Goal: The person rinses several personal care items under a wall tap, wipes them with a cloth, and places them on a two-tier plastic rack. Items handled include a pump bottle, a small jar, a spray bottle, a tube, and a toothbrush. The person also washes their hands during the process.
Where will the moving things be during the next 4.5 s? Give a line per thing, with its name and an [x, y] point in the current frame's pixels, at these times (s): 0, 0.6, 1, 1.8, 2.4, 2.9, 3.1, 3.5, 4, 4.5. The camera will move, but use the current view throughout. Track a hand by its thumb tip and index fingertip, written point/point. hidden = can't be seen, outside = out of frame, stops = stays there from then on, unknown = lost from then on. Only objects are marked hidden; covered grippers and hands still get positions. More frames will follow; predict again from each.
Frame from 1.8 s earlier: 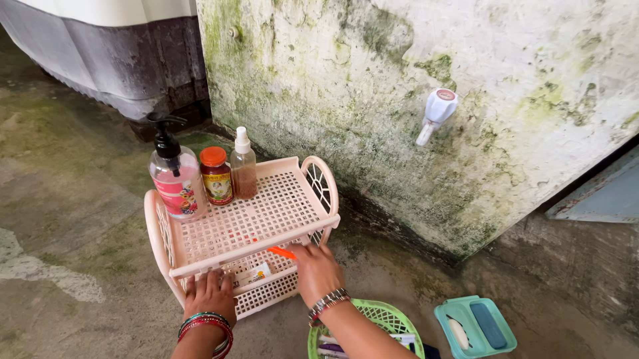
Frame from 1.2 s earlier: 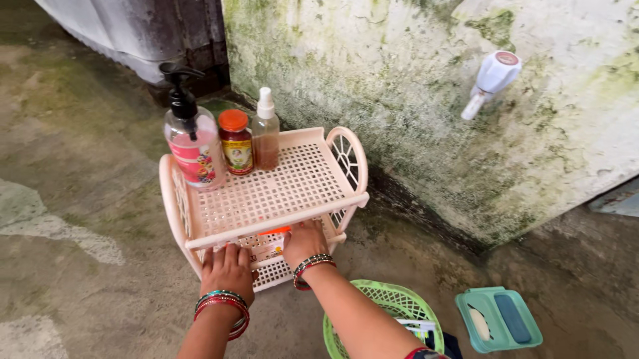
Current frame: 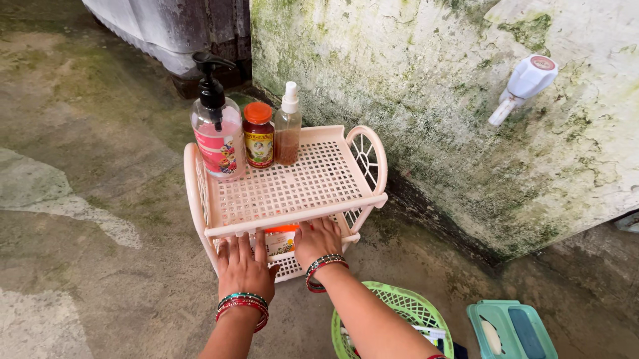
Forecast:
orange toothbrush: [270, 230] [262, 213] [268, 227] [256, 244] stops
blue and red Colgate toothpaste tube: hidden hidden [372, 352] [372, 352] [372, 352] [372, 352] [372, 352] [365, 352] [361, 351] [364, 325]
left hand: [276, 266]/[255, 228] [289, 266]/[264, 220] [290, 259]/[254, 221] [300, 272]/[264, 217] outside/[319, 310] outside/[342, 357] outside/[336, 358] outside/[339, 345] outside/[334, 339] [370, 336]/[365, 321]
right hand: [298, 232]/[303, 216] [295, 234]/[297, 210] [298, 235]/[296, 211] [334, 243]/[329, 221] outside/[425, 353] outside outside outside outside outside

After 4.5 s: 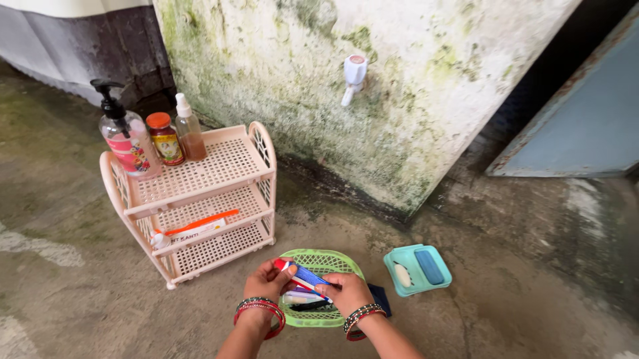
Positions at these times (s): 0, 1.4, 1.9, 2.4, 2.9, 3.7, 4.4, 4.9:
blue and red Colgate toothpaste tube: [304, 276] [293, 265] [267, 295] [291, 299] [284, 261] [279, 269] [278, 256] [249, 225]
left hand: [293, 269]/[292, 262] [280, 257]/[295, 261] [216, 243]/[229, 259] [278, 228]/[286, 246] [254, 246]/[285, 255] [178, 255]/[218, 261] [230, 257]/[240, 260] [198, 228]/[203, 230]
right hand: [318, 289]/[320, 284] [312, 312]/[304, 269] [280, 329]/[296, 323] [292, 304]/[291, 318] [296, 285]/[295, 285] [276, 285]/[289, 288] [297, 256]/[312, 243] [272, 225]/[272, 216]

